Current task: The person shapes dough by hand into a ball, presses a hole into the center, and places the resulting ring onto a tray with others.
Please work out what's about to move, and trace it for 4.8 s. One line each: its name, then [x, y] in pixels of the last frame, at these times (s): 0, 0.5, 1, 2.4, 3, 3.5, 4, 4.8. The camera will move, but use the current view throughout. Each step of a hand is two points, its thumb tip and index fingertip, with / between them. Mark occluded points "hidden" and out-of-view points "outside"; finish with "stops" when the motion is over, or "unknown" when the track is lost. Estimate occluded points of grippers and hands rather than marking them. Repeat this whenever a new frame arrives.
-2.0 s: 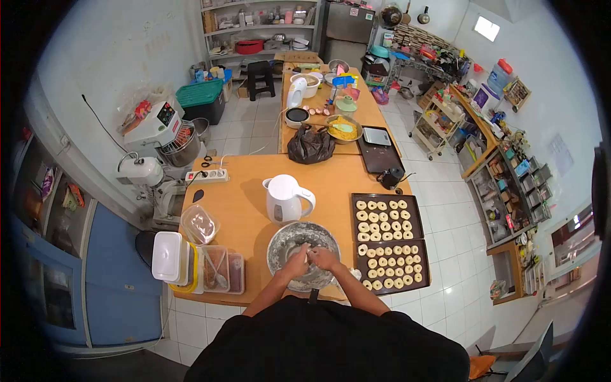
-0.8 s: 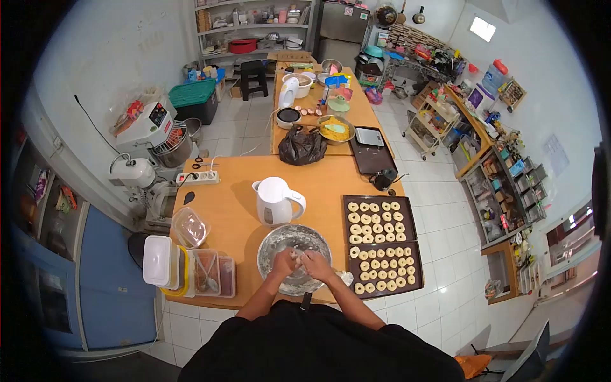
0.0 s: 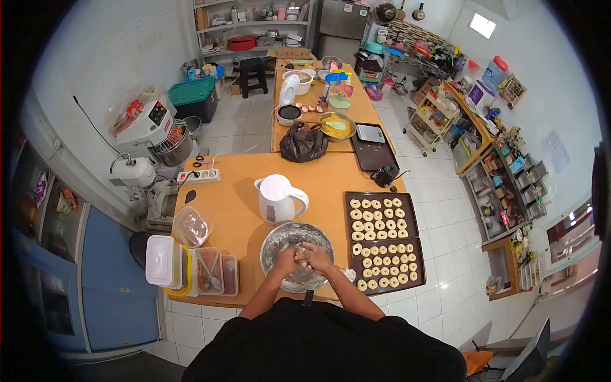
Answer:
left hand: [299, 257]/[299, 249] [296, 249]/[296, 246] [292, 236]/[309, 235] [294, 233]/[303, 227] [277, 236]/[301, 226] [274, 237]/[300, 229] [276, 239]/[299, 231] [269, 232]/[293, 226]
right hand: [303, 247]/[299, 246] [311, 241]/[314, 232] [298, 245]/[311, 229] [292, 230]/[300, 212] [291, 244]/[294, 228] [291, 255]/[288, 239] [287, 249]/[288, 234] [301, 239]/[298, 241]

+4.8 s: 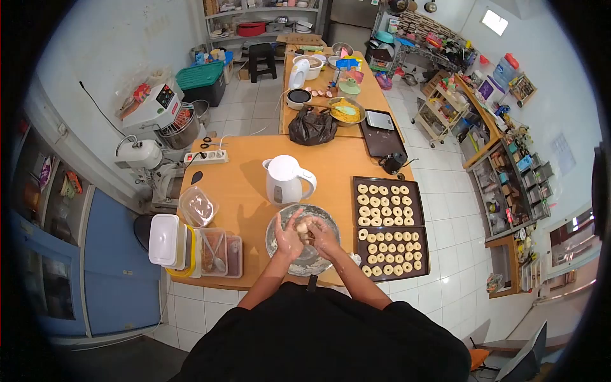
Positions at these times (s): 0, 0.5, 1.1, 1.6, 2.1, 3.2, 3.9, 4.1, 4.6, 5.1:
left hand: [276, 212]/[300, 207] [297, 212]/[302, 207] [300, 221]/[305, 219] [278, 212]/[303, 202] [288, 217]/[314, 208] [277, 216]/[303, 205] [281, 213]/[305, 202] [291, 220]/[316, 208] [282, 210]/[305, 201] [288, 219]/[305, 199]
right hand: [309, 220]/[305, 222] [306, 234]/[305, 225] [309, 213]/[310, 201] [283, 240]/[285, 212] [288, 228]/[294, 203] [289, 241]/[296, 214] [293, 233]/[302, 209] [306, 216]/[316, 195] [302, 219]/[307, 200] [298, 221]/[303, 201]

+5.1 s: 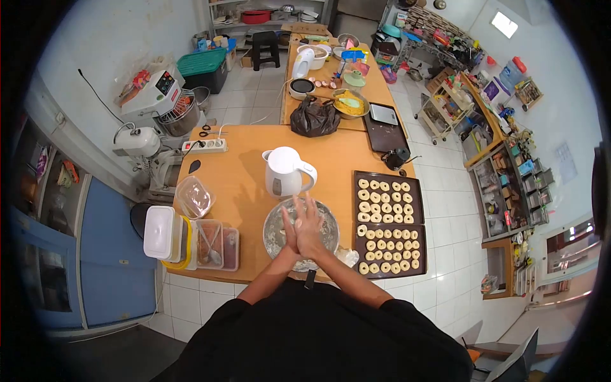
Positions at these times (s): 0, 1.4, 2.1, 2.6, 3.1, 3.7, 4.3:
small piece of pale dough: hidden hidden [291, 227] [292, 228] [301, 232] stops
left hand: [287, 215]/[306, 194] [278, 203]/[316, 195] [270, 201]/[287, 222] [268, 200]/[295, 210] [277, 201]/[314, 193] [281, 205]/[318, 199] [278, 205]/[317, 199]
right hand: [297, 217]/[303, 196] [283, 232]/[288, 203] [326, 215]/[324, 191] [327, 203]/[324, 179] [309, 195]/[307, 176] [306, 199]/[307, 185] [305, 203]/[303, 190]

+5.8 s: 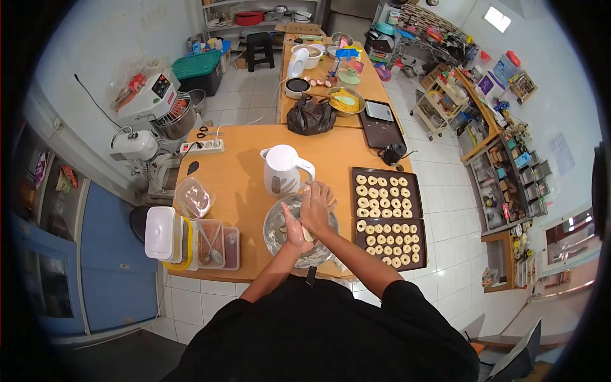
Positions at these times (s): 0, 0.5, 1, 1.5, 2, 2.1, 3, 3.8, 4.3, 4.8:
small piece of pale dough: [307, 234] [305, 231] [301, 228] [304, 236] [304, 234] [302, 234] [301, 237] [294, 231] [307, 215] [308, 211]
left hand: [281, 202]/[316, 193] [275, 204]/[311, 195] [272, 203]/[303, 193] [274, 205]/[311, 193] [273, 204]/[310, 193] [271, 204]/[307, 193] [268, 204]/[302, 191] [261, 201]/[292, 191] [281, 196]/[308, 199] [304, 213]/[306, 213]
right hand: [306, 190]/[309, 182] [297, 203]/[293, 191] [307, 188]/[306, 181] [295, 212]/[299, 189] [289, 201]/[291, 182] [297, 192]/[297, 181] [293, 197]/[293, 184] [300, 230]/[303, 222] [313, 215]/[315, 211] [312, 212]/[309, 212]

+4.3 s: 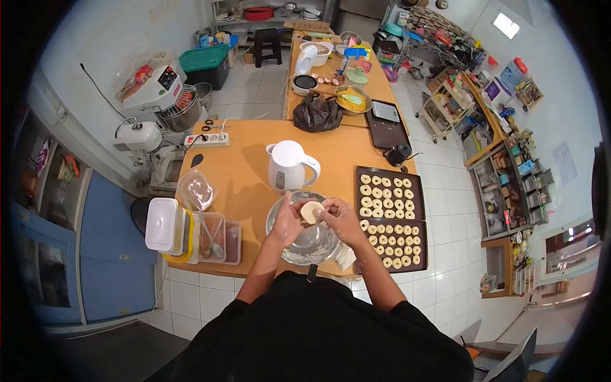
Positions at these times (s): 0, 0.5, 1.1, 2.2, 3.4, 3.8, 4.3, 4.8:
left hand: [286, 191]/[313, 196] [309, 210]/[311, 209] [304, 209]/[310, 205] [303, 208]/[301, 202] [307, 211]/[306, 199] [311, 211]/[307, 197] [308, 214]/[310, 211] [305, 212]/[311, 210]

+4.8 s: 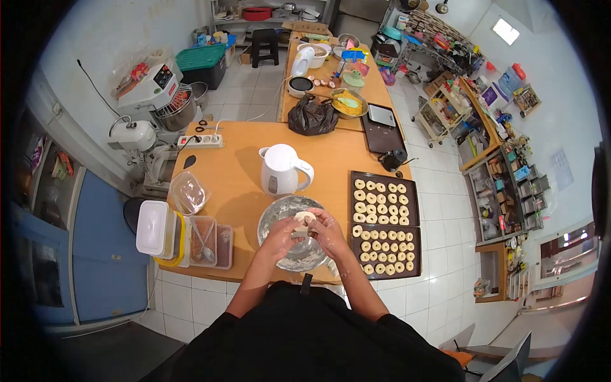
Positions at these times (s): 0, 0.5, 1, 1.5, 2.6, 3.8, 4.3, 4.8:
small piece of pale dough: [305, 219] [308, 219] [304, 218] [305, 223] [307, 222] [306, 223] [310, 222] [318, 221]
left hand: [297, 219]/[304, 216] [301, 220]/[304, 218] [302, 223]/[301, 210] [291, 213]/[298, 209] [300, 220]/[301, 210] [297, 218]/[301, 211] [308, 224]/[305, 211] [315, 224]/[312, 211]
right hand: [309, 217]/[307, 211] [311, 217]/[307, 214] [313, 218]/[311, 210] [309, 221]/[307, 214] [316, 219]/[311, 208] [311, 222]/[311, 215] [314, 223]/[315, 216] [323, 223]/[320, 214]

